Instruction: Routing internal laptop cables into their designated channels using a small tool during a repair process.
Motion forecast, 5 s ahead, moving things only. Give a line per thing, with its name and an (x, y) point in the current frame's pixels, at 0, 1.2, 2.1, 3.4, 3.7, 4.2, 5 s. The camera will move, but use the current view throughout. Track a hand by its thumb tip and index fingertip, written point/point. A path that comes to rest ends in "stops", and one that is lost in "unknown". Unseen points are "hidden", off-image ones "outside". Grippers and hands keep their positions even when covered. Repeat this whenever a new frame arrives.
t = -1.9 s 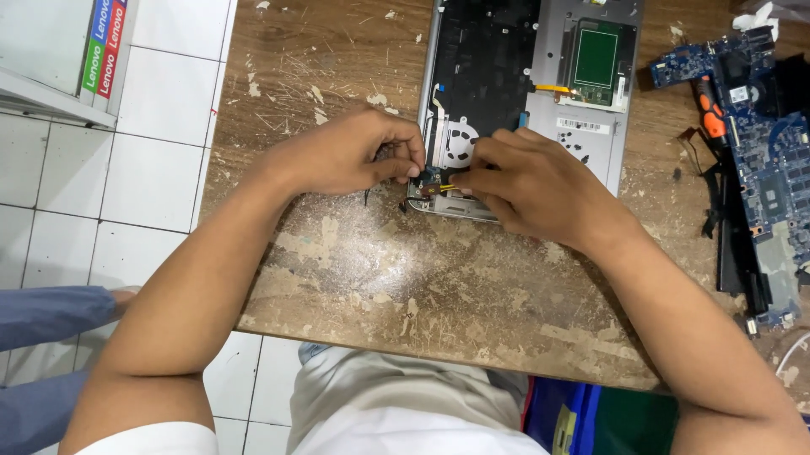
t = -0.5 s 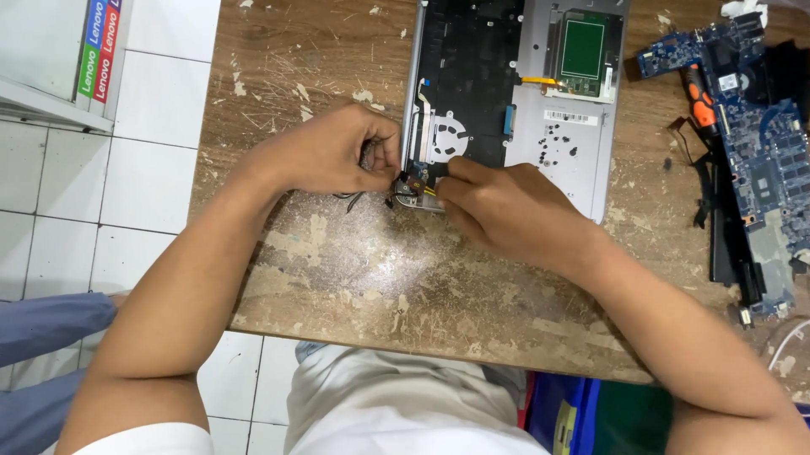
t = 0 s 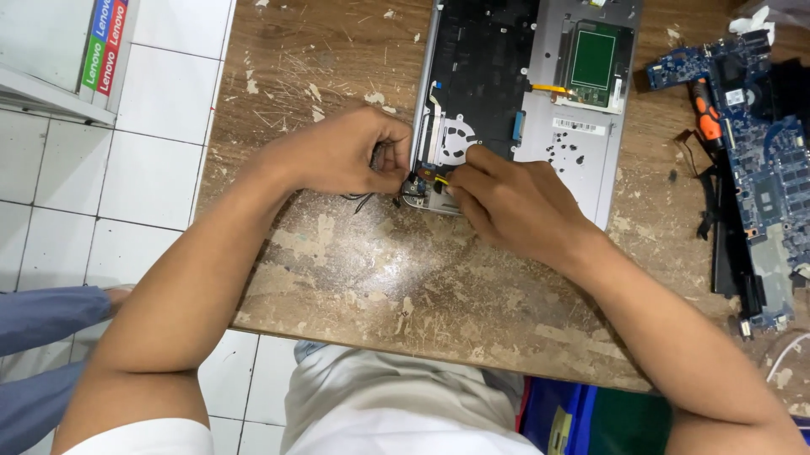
yellow-handled toothbrush: (442, 181) (431, 166) (439, 162) (475, 169) (461, 180) (463, 159) (454, 174)
thin black laptop cable with connector: (400, 188) (401, 183) (400, 180) (441, 175) (443, 174) (442, 169) (438, 175)
left hand: (389, 189)/(398, 184) (391, 186)/(400, 182) (391, 192)/(404, 182) (441, 182)/(438, 180) (444, 183)/(437, 182) (439, 180)/(433, 179) (437, 177)/(434, 172)
right hand: (463, 194)/(458, 197) (444, 183)/(443, 187) (455, 177)/(453, 176) (471, 173)/(477, 177) (457, 186)/(468, 190) (462, 171)/(468, 178) (456, 182)/(465, 184)

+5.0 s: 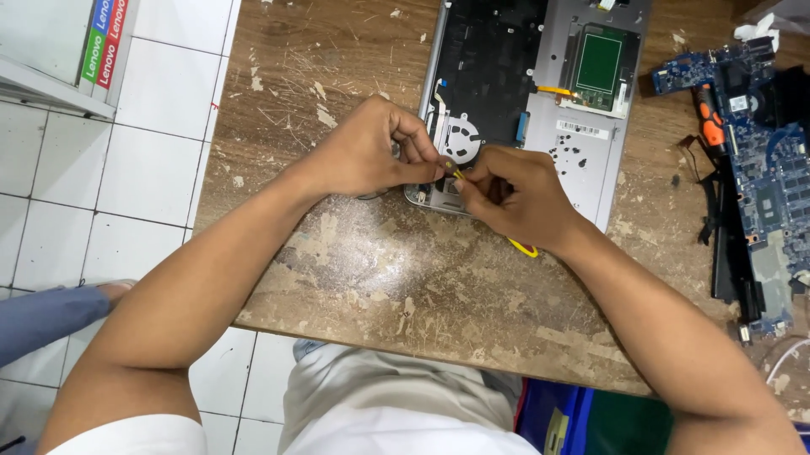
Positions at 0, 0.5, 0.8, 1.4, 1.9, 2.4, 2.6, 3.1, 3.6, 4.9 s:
yellow-handled toothbrush: (458, 174) (461, 175) (466, 163) (465, 154) (458, 177) (466, 157) (462, 176) (458, 182) (462, 159) (460, 161)
left hand: (441, 177)/(439, 172) (441, 177)/(440, 173) (442, 177)/(439, 172) (441, 176)/(439, 172) (437, 178)/(439, 176) (436, 179)/(440, 180) stops
right hand: (460, 183)/(468, 185) (459, 182)/(469, 186) (462, 174)/(470, 180) (464, 166)/(469, 170) (461, 178)/(465, 183) (465, 167)/(467, 171) (460, 180)/(467, 180) (459, 184)/(463, 185) (463, 171)/(463, 171) (459, 174)/(461, 175)

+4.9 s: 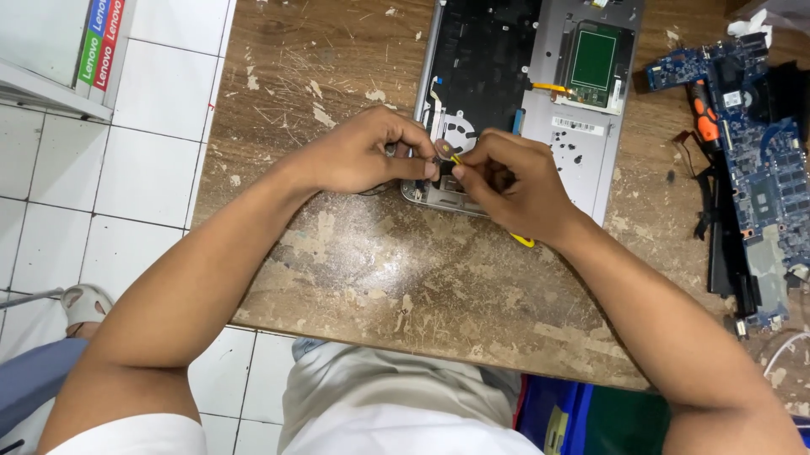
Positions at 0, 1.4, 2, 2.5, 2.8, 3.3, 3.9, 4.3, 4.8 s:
yellow-handled toothbrush: (456, 159) (453, 170) (454, 170) (450, 173) (449, 177) (464, 147) (451, 170) (452, 173) (458, 159)
left hand: (436, 174)/(440, 180) (435, 174)/(441, 178) (434, 173)/(440, 178) (434, 171)/(440, 176) (434, 171)/(440, 176) (434, 171)/(439, 177) (436, 175)/(441, 177) (437, 183)/(436, 181) (439, 190)/(431, 184)

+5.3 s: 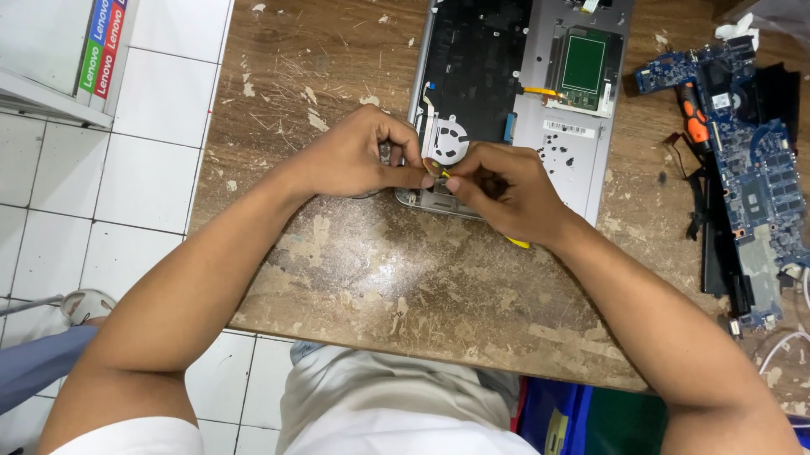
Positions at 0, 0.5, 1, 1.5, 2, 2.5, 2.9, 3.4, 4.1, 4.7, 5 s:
yellow-handled toothbrush: (445, 174) (443, 161) (451, 158) (450, 161) (451, 165) (441, 174) (445, 175) (448, 161) (452, 154) (444, 161) (443, 166)
left hand: (431, 189)/(424, 185) (433, 189)/(429, 186) (432, 184)/(432, 183) (430, 176)/(435, 183) (428, 178)/(434, 185) (426, 173)/(433, 180) (425, 172)/(434, 180) (431, 175)/(435, 182) (424, 173)/(434, 180) stops
right hand: (448, 173)/(447, 178) (447, 166)/(445, 171) (452, 166)/(452, 168) (450, 169)/(453, 169) (450, 175)/(455, 176) (445, 178)/(446, 182) (445, 180)/(449, 181) (450, 167)/(452, 171) (453, 160)/(454, 161) (448, 170)/(448, 170) (445, 174)/(446, 175)

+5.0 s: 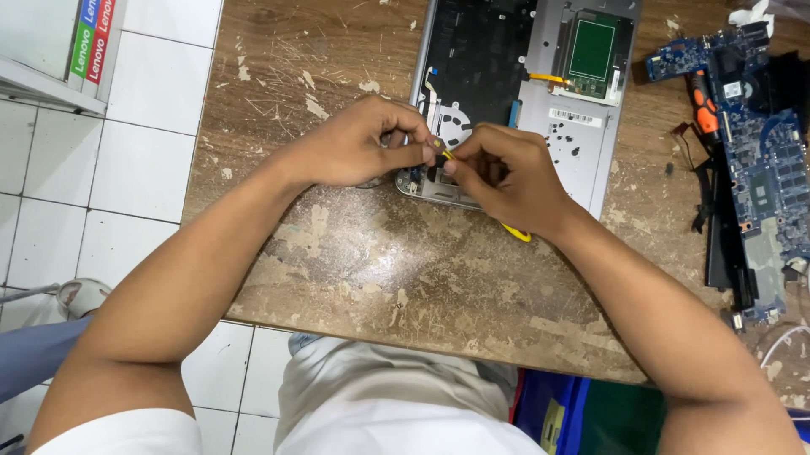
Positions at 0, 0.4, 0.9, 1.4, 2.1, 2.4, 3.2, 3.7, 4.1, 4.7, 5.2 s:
yellow-handled toothbrush: (447, 154) (431, 181) (424, 189) (426, 190) (433, 194) (448, 169) (427, 184) (450, 186) (479, 196) (458, 147) (458, 147)
thin black laptop cable with connector: (437, 158) (434, 143) (432, 141) (429, 142) (426, 142) (412, 182) (409, 190) (423, 178) (436, 166) (435, 159) (434, 156)
left hand: (429, 155)/(433, 163) (426, 147)/(429, 160) (425, 145)/(425, 158) (423, 144)/(421, 158) (422, 150)/(419, 161) (406, 194)/(402, 188) (395, 221)/(393, 203) (418, 190)/(410, 185) (436, 170)/(441, 172) stops
right hand: (448, 162)/(450, 164) (439, 187)/(441, 190) (439, 192)/(435, 201) (444, 191)/(431, 194) (448, 193)/(442, 200) (460, 174)/(458, 182) (447, 186)/(433, 190) (455, 190)/(467, 200) (459, 188)/(468, 194) (457, 161)/(460, 167) (458, 160)/(461, 167)

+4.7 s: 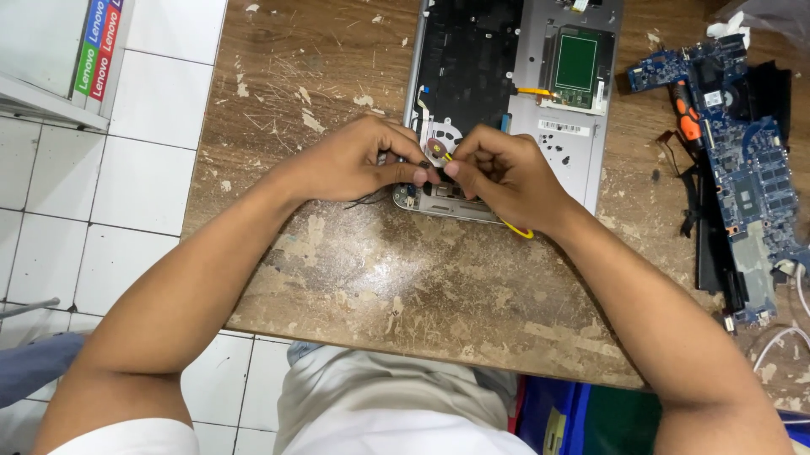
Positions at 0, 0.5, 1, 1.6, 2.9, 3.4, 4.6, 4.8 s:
yellow-handled toothbrush: (448, 158) (448, 157) (442, 174) (443, 163) (441, 164) (442, 164) (446, 175) (439, 168)
left hand: (426, 179)/(434, 185) (426, 178)/(432, 186) (425, 177)/(432, 183) (428, 178)/(430, 182) (428, 194)/(426, 189) (414, 190)/(427, 189) (429, 180)/(432, 179) (428, 179)/(433, 180)

